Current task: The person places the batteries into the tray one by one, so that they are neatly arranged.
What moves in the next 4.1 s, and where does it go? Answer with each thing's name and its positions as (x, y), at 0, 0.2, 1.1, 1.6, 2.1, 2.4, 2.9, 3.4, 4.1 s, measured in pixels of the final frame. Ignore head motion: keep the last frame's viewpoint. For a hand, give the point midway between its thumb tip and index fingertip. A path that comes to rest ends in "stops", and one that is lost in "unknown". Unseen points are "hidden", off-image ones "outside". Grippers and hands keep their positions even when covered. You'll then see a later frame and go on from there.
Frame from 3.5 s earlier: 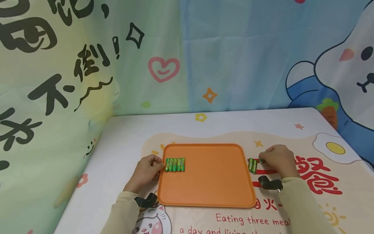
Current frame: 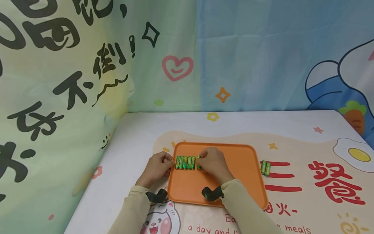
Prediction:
green AA battery: (268, 169) (268, 169) (268, 169) (268, 169) (268, 169) (267, 169) (267, 168) (255, 165) (210, 164)
right hand: (202, 159) (201, 159) (204, 157) (246, 148) (272, 161) (271, 165) (271, 168) (257, 159) (215, 159)

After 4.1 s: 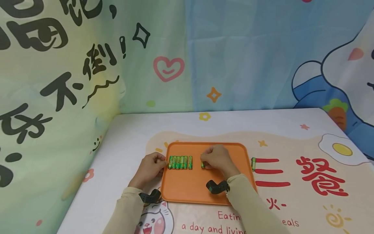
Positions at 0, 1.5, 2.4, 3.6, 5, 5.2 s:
green AA battery: (203, 163) (194, 163) stops
green AA battery: (254, 164) (254, 164) (253, 164) (255, 166) (220, 163) (215, 163)
right hand: (207, 158) (201, 159) (258, 155) (256, 159) (223, 157) (219, 158)

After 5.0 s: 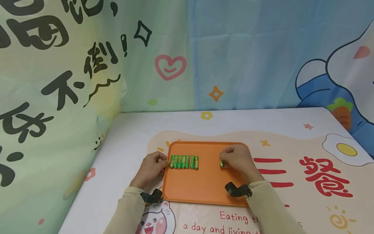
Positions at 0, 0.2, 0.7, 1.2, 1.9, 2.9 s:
green AA battery: (222, 162) (217, 163) (208, 163) (203, 164) (199, 163) (199, 162)
right hand: (225, 156) (221, 158) (211, 157) (205, 158) (203, 158) unknown

